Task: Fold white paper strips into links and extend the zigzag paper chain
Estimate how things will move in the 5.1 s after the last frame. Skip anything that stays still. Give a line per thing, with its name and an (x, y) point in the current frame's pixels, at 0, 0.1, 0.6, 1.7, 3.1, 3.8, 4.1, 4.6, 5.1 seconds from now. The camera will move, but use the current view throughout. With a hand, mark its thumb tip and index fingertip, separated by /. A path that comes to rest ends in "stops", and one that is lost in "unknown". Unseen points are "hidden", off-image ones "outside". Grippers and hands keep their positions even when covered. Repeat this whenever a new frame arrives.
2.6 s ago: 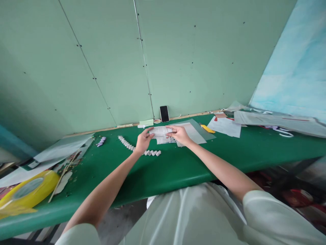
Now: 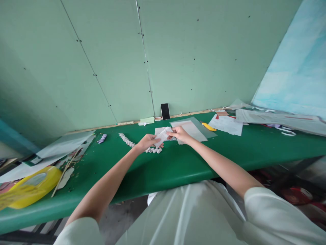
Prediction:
left hand: (163, 138)/(163, 141) (162, 136)/(164, 140) (162, 136)/(164, 140) (164, 136)/(166, 139) (162, 134)/(162, 132) (161, 134)/(163, 134) (164, 137)/(165, 137) (165, 139)/(165, 145) (165, 137)/(165, 143)
right hand: (166, 134)/(167, 135) (166, 135)/(167, 136) (166, 135)/(167, 136) (162, 134)/(159, 133) (172, 130)/(171, 131) (174, 126)/(170, 128) (169, 131)/(168, 130) (168, 134)/(166, 132) (167, 131)/(165, 128)

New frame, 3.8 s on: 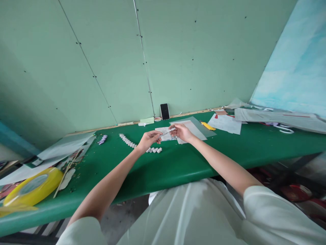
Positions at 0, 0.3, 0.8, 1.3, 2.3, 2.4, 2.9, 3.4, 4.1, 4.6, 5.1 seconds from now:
left hand: (161, 134)/(162, 134) (164, 137)/(165, 136) (165, 139)/(165, 145) (165, 137)/(165, 143) (168, 140)/(167, 146) (167, 139)/(166, 143) (160, 133)/(161, 131) (159, 133)/(161, 132) (160, 132)/(162, 131) (166, 137)/(167, 140) (167, 137)/(168, 141)
right hand: (173, 126)/(169, 128) (169, 131)/(168, 129) (168, 134)/(166, 132) (167, 131)/(165, 128) (170, 134)/(167, 134) (170, 133)/(169, 133) (172, 130)/(170, 130) (174, 129)/(171, 127) (169, 130)/(168, 131) (166, 133)/(167, 137) (164, 134)/(170, 139)

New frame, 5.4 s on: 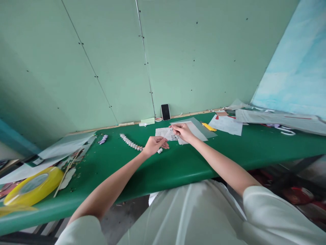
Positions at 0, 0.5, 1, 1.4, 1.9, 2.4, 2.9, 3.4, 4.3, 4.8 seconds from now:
white printed paper strip: (167, 135) (167, 135) (167, 134) (166, 134) (165, 140) (164, 141) (163, 143) (164, 138) stops
left hand: (168, 138)/(168, 142) (169, 139)/(168, 143) (168, 138)/(167, 142) (167, 138)/(168, 142) (167, 140)/(168, 142) (165, 142)/(168, 142) (165, 143)/(165, 144) (168, 145)/(168, 141) (167, 144)/(166, 144) (164, 139)/(164, 142)
right hand: (172, 127)/(173, 132) (173, 125)/(169, 129) (184, 120)/(185, 118) (164, 133)/(161, 136) (168, 138)/(159, 130) (168, 139)/(157, 132) (166, 142)/(155, 135) (164, 137)/(159, 134) (164, 139)/(164, 139) (165, 138)/(164, 137)

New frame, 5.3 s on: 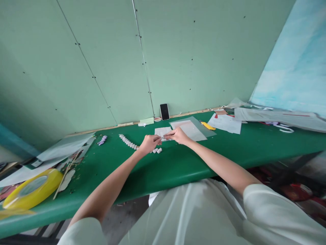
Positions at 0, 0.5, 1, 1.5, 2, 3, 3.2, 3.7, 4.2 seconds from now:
white printed paper strip: (162, 139) (162, 138) (163, 139) (163, 138) (162, 139) (162, 138) (162, 139) (155, 137) (156, 137)
right hand: (164, 139)/(163, 137) (164, 138)/(164, 138) (164, 137)/(164, 138) (164, 138)/(164, 138) (164, 139)/(164, 141) (163, 138)/(162, 139) (163, 138)/(163, 140) (168, 125)/(167, 129) (165, 119)/(167, 112)

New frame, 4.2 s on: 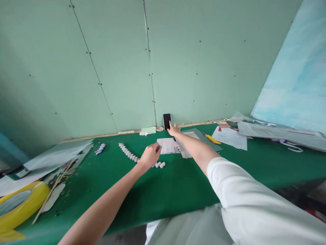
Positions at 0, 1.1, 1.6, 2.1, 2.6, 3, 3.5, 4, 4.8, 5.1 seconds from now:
white printed paper strip: (159, 148) (161, 148) (161, 149) (161, 148) (168, 148) stops
left hand: (160, 148)/(160, 150) (161, 149)/(162, 151) (163, 150)/(164, 152) (163, 148)/(164, 151) (170, 141)/(168, 144) (167, 145)/(164, 146) (168, 147)/(166, 148) (166, 147)/(166, 148) (173, 150)/(169, 145) (168, 144)/(164, 147)
right hand: (167, 129)/(170, 122) (162, 128)/(164, 122) (163, 127)/(164, 122) (161, 127)/(163, 121) (169, 148)/(169, 152) (170, 147)/(171, 150) (170, 150)/(172, 152) (171, 150)/(170, 150) (170, 151)/(168, 147) (170, 151)/(171, 149)

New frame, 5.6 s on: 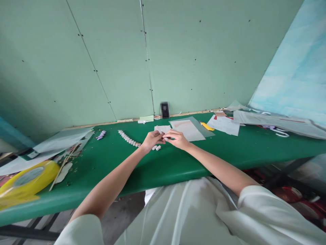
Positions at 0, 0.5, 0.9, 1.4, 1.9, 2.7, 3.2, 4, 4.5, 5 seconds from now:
right hand: (165, 140)/(162, 139) (165, 140)/(162, 140) (162, 137)/(164, 138) (162, 138)/(165, 139) (162, 137)/(165, 137) (162, 137)/(164, 140) (161, 137)/(164, 139) (161, 137)/(163, 139) (163, 135)/(161, 134) (165, 133)/(163, 133)

